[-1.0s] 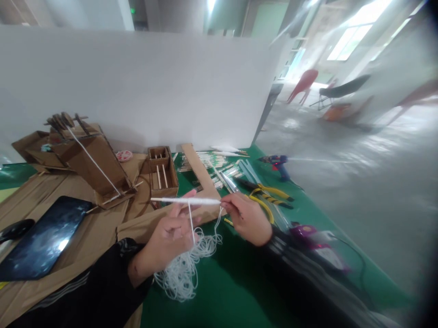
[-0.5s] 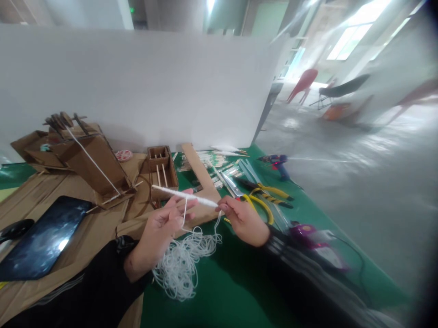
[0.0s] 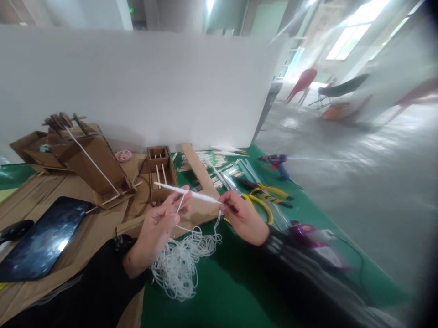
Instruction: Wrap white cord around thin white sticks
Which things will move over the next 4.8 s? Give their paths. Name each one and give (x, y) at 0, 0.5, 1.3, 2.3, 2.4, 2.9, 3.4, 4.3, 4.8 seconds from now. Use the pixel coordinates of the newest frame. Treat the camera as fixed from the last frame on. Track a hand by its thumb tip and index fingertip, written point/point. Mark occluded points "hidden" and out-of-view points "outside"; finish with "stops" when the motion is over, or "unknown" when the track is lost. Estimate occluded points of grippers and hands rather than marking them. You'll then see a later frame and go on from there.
thin stick wrapped in white cord: (190, 193) (185, 202) (185, 204) (183, 203) (182, 202) (183, 203) (188, 199) (180, 212) (179, 210)
left hand: (182, 212)/(175, 231) (182, 213)/(174, 232) (181, 210)/(187, 219) (175, 205)/(177, 228) (175, 205)/(175, 228) (174, 205)/(174, 230) (175, 196)/(181, 192) (165, 208)/(173, 206) (162, 208)/(171, 205)
right hand: (220, 204)/(221, 206) (220, 204)/(219, 209) (222, 203)/(222, 206) (226, 199)/(225, 210) (226, 199)/(224, 209) (225, 201)/(225, 210) (229, 197)/(230, 216) (217, 216)/(215, 221) (217, 216)/(216, 217)

